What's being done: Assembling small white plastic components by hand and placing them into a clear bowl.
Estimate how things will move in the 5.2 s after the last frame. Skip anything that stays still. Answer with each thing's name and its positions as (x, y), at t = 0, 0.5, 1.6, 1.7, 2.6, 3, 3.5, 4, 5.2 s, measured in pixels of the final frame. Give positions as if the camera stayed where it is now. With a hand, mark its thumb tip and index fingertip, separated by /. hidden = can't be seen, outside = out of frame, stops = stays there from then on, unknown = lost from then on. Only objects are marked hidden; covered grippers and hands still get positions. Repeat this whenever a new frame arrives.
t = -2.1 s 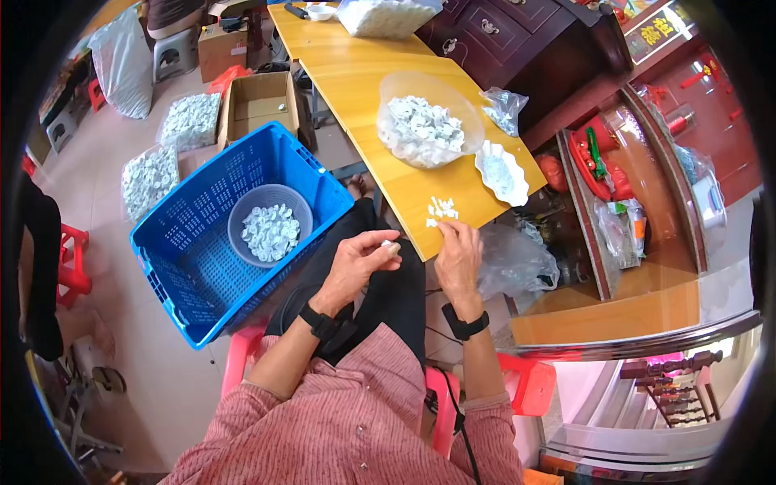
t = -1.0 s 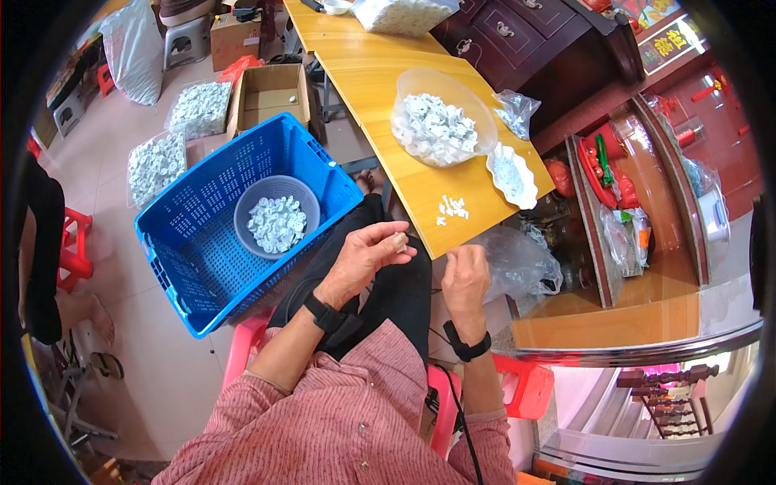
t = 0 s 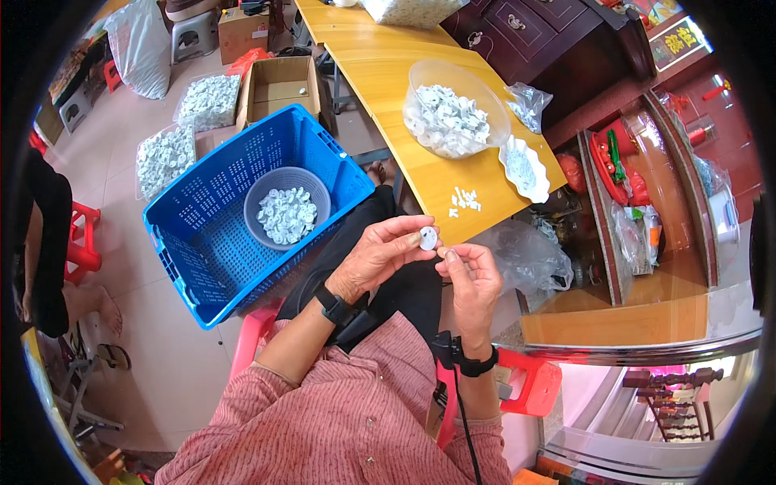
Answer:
left hand: (414, 234)/(431, 221) (418, 239)/(433, 223) (422, 250)/(435, 228) (422, 250)/(435, 228) (425, 250)/(434, 230) (427, 252)/(436, 233) (425, 251)/(435, 231) (426, 251)/(435, 232) (333, 191)/(336, 193)
right hand: (450, 254)/(453, 249) (443, 254)/(446, 250) (441, 252)/(447, 250) (442, 251)/(447, 249) (440, 252)/(442, 251) (440, 253)/(443, 254) (442, 251)/(440, 250) (437, 251)/(437, 249) (472, 211)/(471, 208)

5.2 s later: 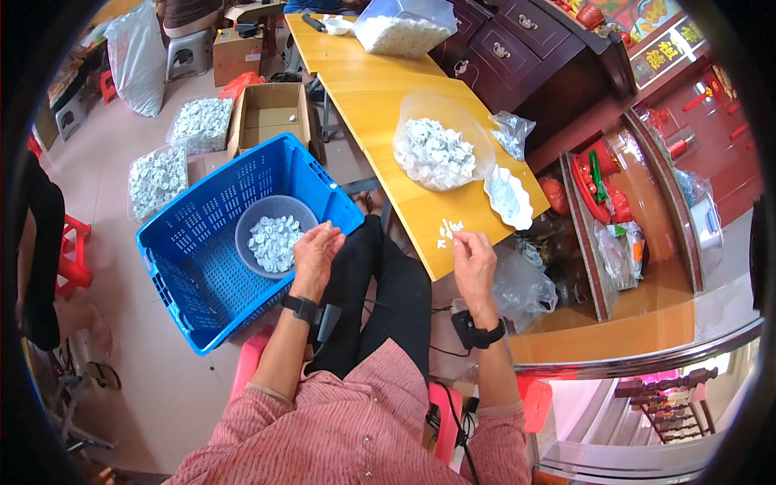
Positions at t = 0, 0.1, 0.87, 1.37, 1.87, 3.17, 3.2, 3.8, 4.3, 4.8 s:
round white plastic piece: hidden hidden hidden (478, 165) (416, 277) (408, 268) (408, 268) (407, 266) (417, 265) (418, 267)
tiny white plastic pin: hidden hidden hidden hidden (443, 245) (438, 258) (438, 258) (435, 265) (431, 273) (427, 277)
left hand: (326, 222)/(328, 224) (336, 225)/(338, 226) (371, 238)/(370, 233) (383, 244)/(385, 240) (413, 272)/(423, 261) (406, 266)/(412, 255) (406, 265)/(413, 255) (403, 264)/(410, 252) (406, 265)/(417, 248) (410, 274)/(420, 252)
right hand: (460, 241)/(459, 238) (469, 219)/(467, 214) (453, 169)/(454, 167) (484, 164)/(483, 163) (424, 274)/(424, 270) (423, 273)/(442, 258) (423, 274)/(442, 258) (426, 271)/(434, 265) (438, 275)/(440, 272) (432, 280)/(435, 278)

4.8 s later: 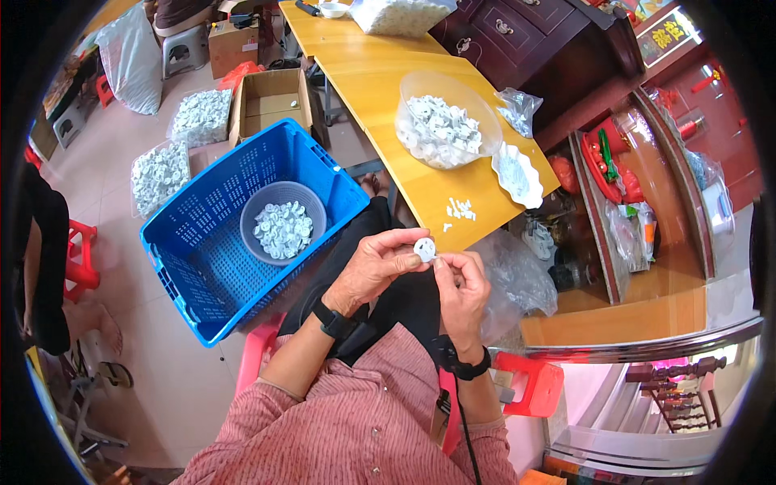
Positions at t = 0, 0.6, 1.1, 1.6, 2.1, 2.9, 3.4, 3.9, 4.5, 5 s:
round white plastic piece: (424, 249) (432, 258) (427, 265) (429, 262) (425, 258) hidden hidden hidden hidden hidden
left hand: (416, 257)/(426, 233) (424, 271)/(433, 243) (426, 280)/(437, 251) (425, 274)/(434, 251) (422, 269)/(430, 248) (321, 207)/(323, 208) (369, 219)/(370, 218) (373, 225)/(374, 221) (378, 225)/(377, 221) (383, 224)/(384, 221)
right hand: (439, 263)/(443, 260) (440, 269)/(445, 268) (433, 274)/(440, 273) (438, 273)/(443, 274) (449, 272)/(451, 272) outside/(407, 484) (492, 159)/(491, 149) (467, 141)/(469, 139) (474, 137)/(473, 142) (493, 131)/(494, 134)

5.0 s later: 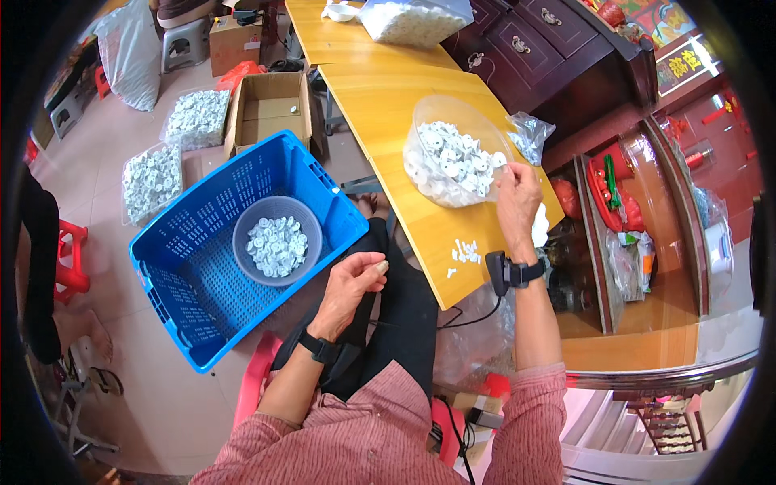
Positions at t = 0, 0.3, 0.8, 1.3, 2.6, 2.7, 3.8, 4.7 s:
round white plastic piece: (498, 160) (451, 248) (419, 287) (413, 282) (412, 282) (412, 282) (411, 283) (428, 300)
tiny white plastic pin: hidden hidden (449, 273) (449, 273) (446, 282) (446, 282) hidden (443, 309)
left hand: (383, 264)/(383, 259) (391, 267)/(401, 255) (409, 290)/(420, 271) (406, 282)/(416, 264) (408, 284)/(415, 267) (408, 284)/(415, 267) (408, 283)/(414, 267) (419, 304)/(431, 282)
right hand: (506, 168)/(506, 170) (462, 258)/(468, 258) (427, 305)/(431, 299) (439, 293)/(449, 278) (450, 293)/(455, 280) (451, 292)/(455, 279) (435, 290)/(449, 279) (449, 311)/(450, 305)

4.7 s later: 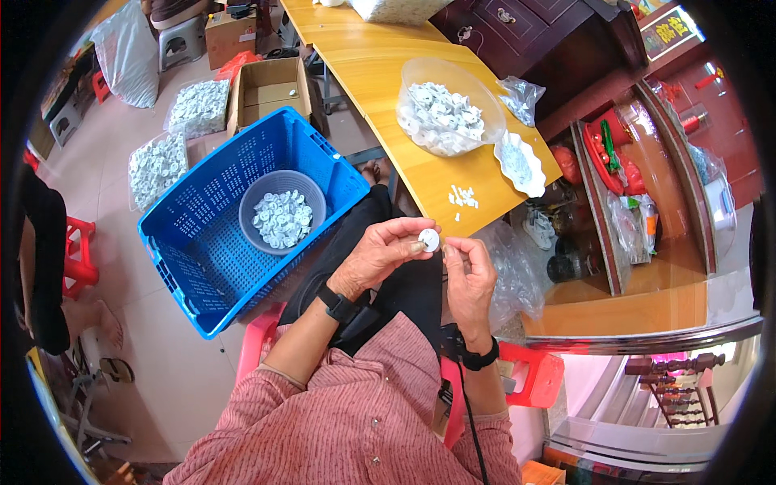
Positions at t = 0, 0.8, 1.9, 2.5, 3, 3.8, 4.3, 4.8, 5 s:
round white plastic piece: (428, 239) (437, 248) (440, 253) (436, 259) (435, 261) (433, 255) stops
left hand: (419, 242)/(430, 223) (426, 248)/(438, 231) (435, 265)/(444, 243) (434, 272)/(445, 251) (435, 274)/(447, 253) (433, 268)/(443, 247) stops
right hand: (449, 249)/(450, 243) (452, 260)/(454, 254) (449, 262)/(456, 260) (447, 264)/(455, 262) (448, 265)/(453, 264) (446, 262)/(447, 260) stops

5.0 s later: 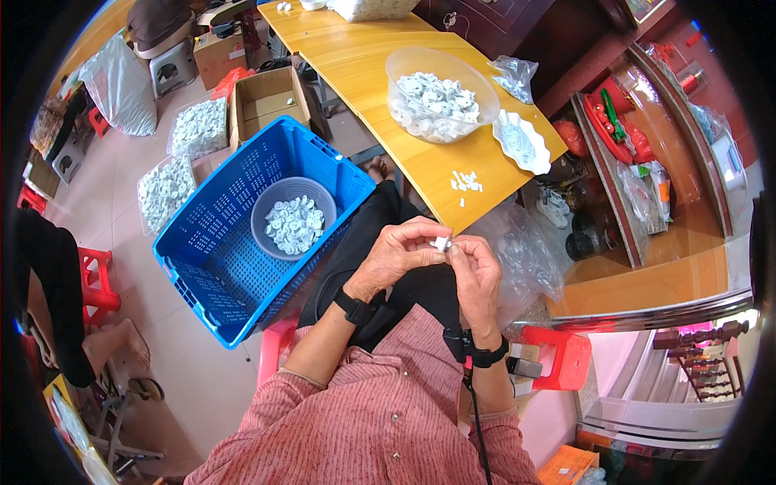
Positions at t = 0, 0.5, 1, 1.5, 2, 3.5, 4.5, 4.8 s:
round white plastic piece: (440, 244) (443, 244) (443, 240) (318, 192) hidden hidden hidden hidden
right hand: (453, 249)/(453, 250) (454, 249)/(455, 249) (456, 247)/(454, 246) (456, 244)/(454, 244) (474, 181)/(475, 179) (431, 205)/(434, 200) (444, 227)/(464, 206) (446, 229)/(450, 222)

